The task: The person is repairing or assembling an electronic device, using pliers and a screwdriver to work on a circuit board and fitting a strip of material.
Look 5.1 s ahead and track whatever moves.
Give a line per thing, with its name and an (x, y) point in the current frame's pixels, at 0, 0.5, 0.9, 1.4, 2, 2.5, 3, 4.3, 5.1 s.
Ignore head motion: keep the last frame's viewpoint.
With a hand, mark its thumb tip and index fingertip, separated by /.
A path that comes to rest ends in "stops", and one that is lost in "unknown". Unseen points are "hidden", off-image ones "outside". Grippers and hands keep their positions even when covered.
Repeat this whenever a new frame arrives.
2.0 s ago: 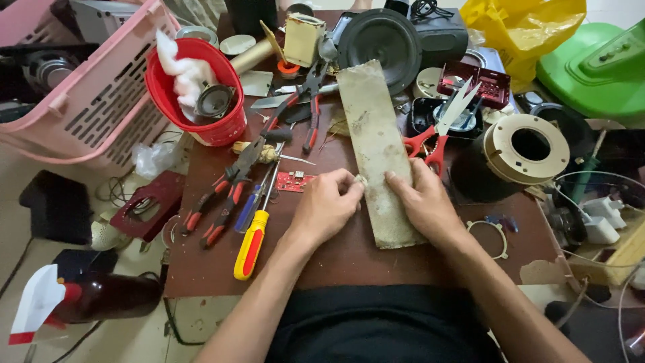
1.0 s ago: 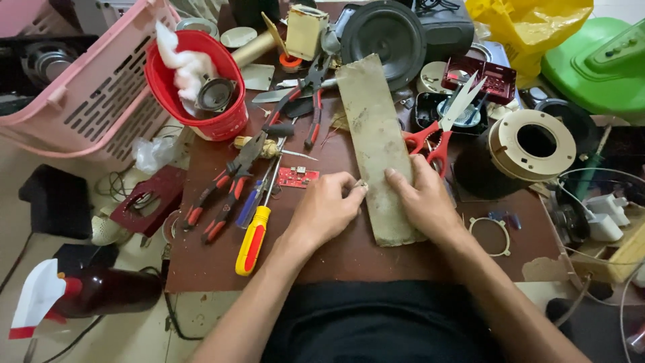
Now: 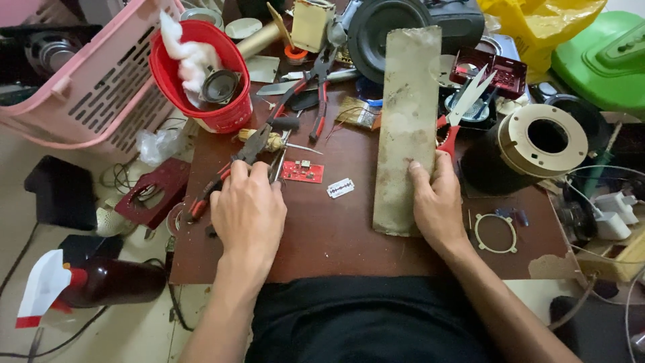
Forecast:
long dirty beige strip: (407, 131) (399, 137) (396, 143) (390, 143) (397, 147) (391, 149) (379, 153) (379, 149) (381, 147)
small dark abrasive piece: hidden hidden (354, 185) (360, 172) (367, 194) (349, 193) (358, 193) (368, 189) (368, 201)
left hand: (275, 188)/(267, 178) (344, 172)/(340, 169) (376, 180)/(369, 175) (373, 173)/(366, 171) (379, 196)/(372, 194) (362, 191)/(364, 186) (366, 194)/(364, 193) (364, 198)/(362, 203) (366, 207)/(366, 210)
right hand: (416, 162)/(415, 156) (403, 167)/(410, 151) (399, 171)/(406, 161) (394, 178)/(394, 167) (399, 177)/(401, 161) (383, 183)/(403, 150) (369, 211)/(376, 170) (367, 226)/(376, 164) (369, 224)/(379, 164)

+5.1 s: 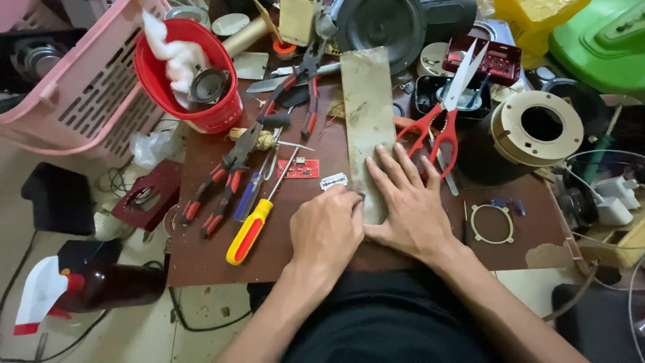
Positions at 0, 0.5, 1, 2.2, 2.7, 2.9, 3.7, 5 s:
small dark abrasive piece: (360, 198) (363, 185) (371, 177) (372, 186) (364, 175) (363, 171) (358, 158) (362, 155)
left hand: (357, 204)/(358, 207) (360, 190)/(360, 194) (369, 184)/(367, 187) (368, 192)/(368, 197) (356, 181)/(355, 187) (349, 148)/(347, 152) (354, 168)/(353, 170) (358, 161)/(357, 166)
right hand: (363, 220)/(370, 159) (362, 224)/(370, 158) (366, 221)/(383, 143) (366, 212)/(381, 143) (363, 226)/(379, 147) (348, 231)/(376, 150) (358, 225)/(379, 150) (358, 224)/(380, 147)

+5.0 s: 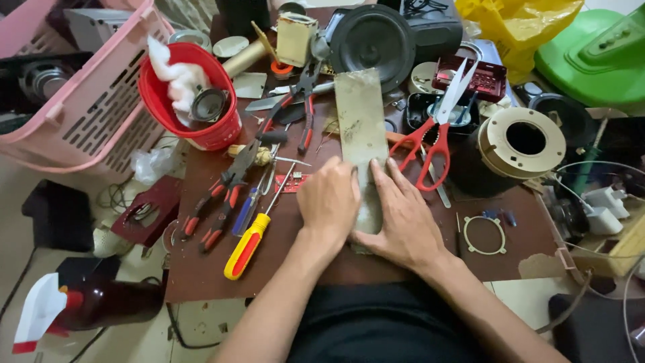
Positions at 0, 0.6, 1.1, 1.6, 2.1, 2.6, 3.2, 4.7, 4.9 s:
small dark abrasive piece: (356, 168) (351, 178) hidden hidden hidden hidden (347, 180) hidden hidden
left hand: (351, 173)/(351, 179) (347, 186)/(347, 190) (342, 174)/(342, 180) (339, 175)/(340, 180) (344, 200)/(344, 203) (342, 196)/(343, 198) (342, 190)/(341, 194) (345, 181)/(341, 185) (349, 190)/(346, 194)

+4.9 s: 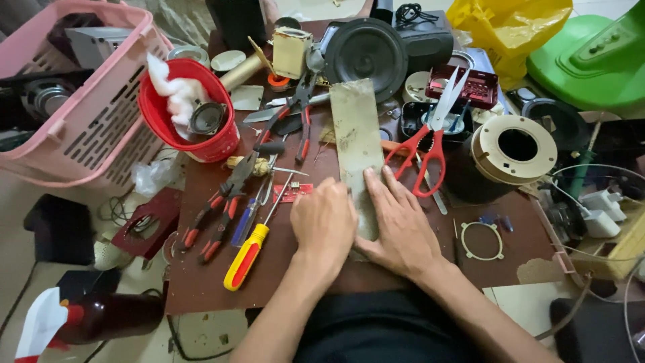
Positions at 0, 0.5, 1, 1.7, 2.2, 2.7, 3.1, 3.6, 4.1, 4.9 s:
small dark abrasive piece: hidden hidden hidden (351, 202) (351, 198) (353, 191) (354, 185) (355, 179) (347, 192) hidden
left hand: (344, 199)/(342, 202) (342, 192)/(339, 198) (343, 180)/(340, 186) (345, 213)/(342, 216) (345, 205)/(343, 210) (345, 196)/(341, 201) (353, 175)/(344, 179) (348, 188)/(346, 192) (342, 199)/(342, 201) (343, 177)/(343, 183)

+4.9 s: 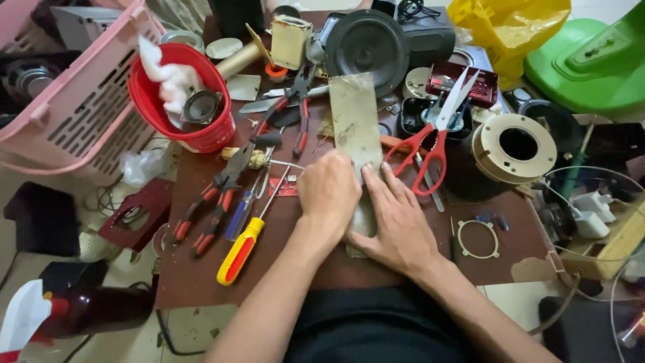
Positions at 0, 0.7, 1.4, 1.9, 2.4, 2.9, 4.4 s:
left hand: (345, 169)/(344, 175) (342, 197)/(340, 202) (346, 206)/(346, 207) (341, 221)/(343, 223) (351, 201)/(350, 205) (351, 199)/(348, 203) (340, 215)/(340, 214)

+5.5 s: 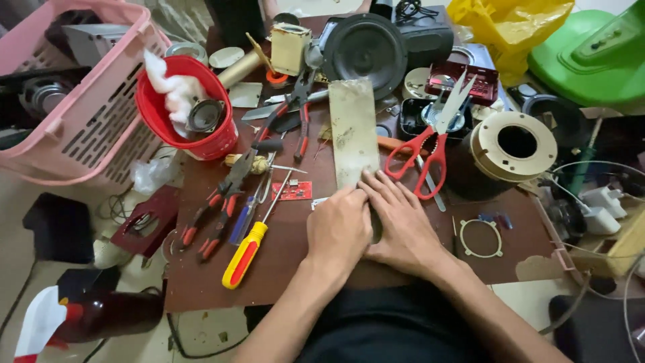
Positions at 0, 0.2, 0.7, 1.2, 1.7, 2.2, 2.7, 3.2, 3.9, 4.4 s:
long dirty beige strip: (359, 169) (360, 171) (360, 169) (359, 170) (357, 168) (357, 165) (360, 168) (366, 199) stops
left hand: (366, 203)/(369, 204) (349, 223)/(348, 223) (348, 226)/(349, 228) (344, 226)/(341, 230) (341, 216)/(342, 218) (338, 163)/(335, 167) (337, 157)/(338, 160) (347, 203)/(348, 207) (349, 173)/(348, 174) (348, 180)/(348, 180)
right hand: (357, 254)/(361, 182) (350, 256)/(360, 182) (349, 256)/(361, 183) (347, 258)/(360, 183) (348, 251)/(359, 181) (338, 258)/(355, 185) (339, 254)/(358, 187) (354, 254)/(362, 187) (347, 256)/(359, 184) (346, 257)/(360, 187)

